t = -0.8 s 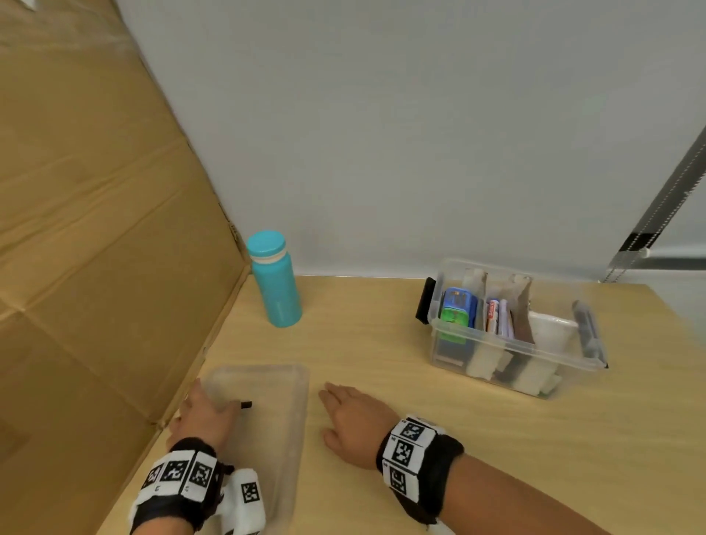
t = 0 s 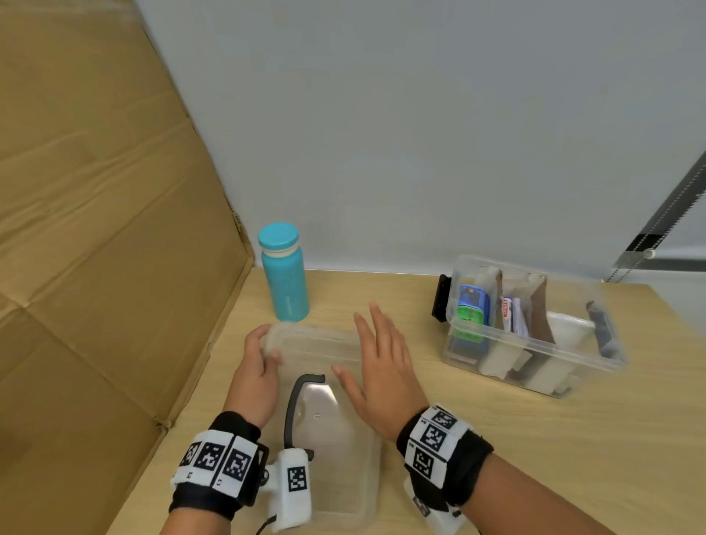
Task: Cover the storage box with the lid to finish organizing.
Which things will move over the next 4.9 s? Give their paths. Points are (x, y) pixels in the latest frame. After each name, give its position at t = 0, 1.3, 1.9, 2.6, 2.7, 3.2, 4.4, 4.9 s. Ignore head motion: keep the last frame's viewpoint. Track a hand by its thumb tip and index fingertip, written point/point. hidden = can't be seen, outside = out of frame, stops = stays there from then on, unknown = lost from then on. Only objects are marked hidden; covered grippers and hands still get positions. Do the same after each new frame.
clear plastic lid with black handle: (318, 419) (537, 316) (514, 339) (503, 329) (502, 328) (506, 329) stops
clear plastic storage box with supplies: (529, 333) (529, 333) (513, 364) (501, 360) (501, 359) (505, 360) stops
left hand: (275, 349)/(274, 325) (476, 298)/(468, 293) (457, 317)/(439, 305) (461, 300)/(427, 287) (469, 307)/(416, 287) (476, 310)/(421, 290) (493, 318)/(433, 279) (490, 317)/(435, 276)
right hand: (336, 363)/(357, 314) (624, 307)/(613, 317) (589, 308)/(583, 308) (555, 306)/(580, 289) (542, 308)/(578, 290) (537, 313)/(577, 288) (537, 312)/(582, 309) (539, 316)/(583, 307)

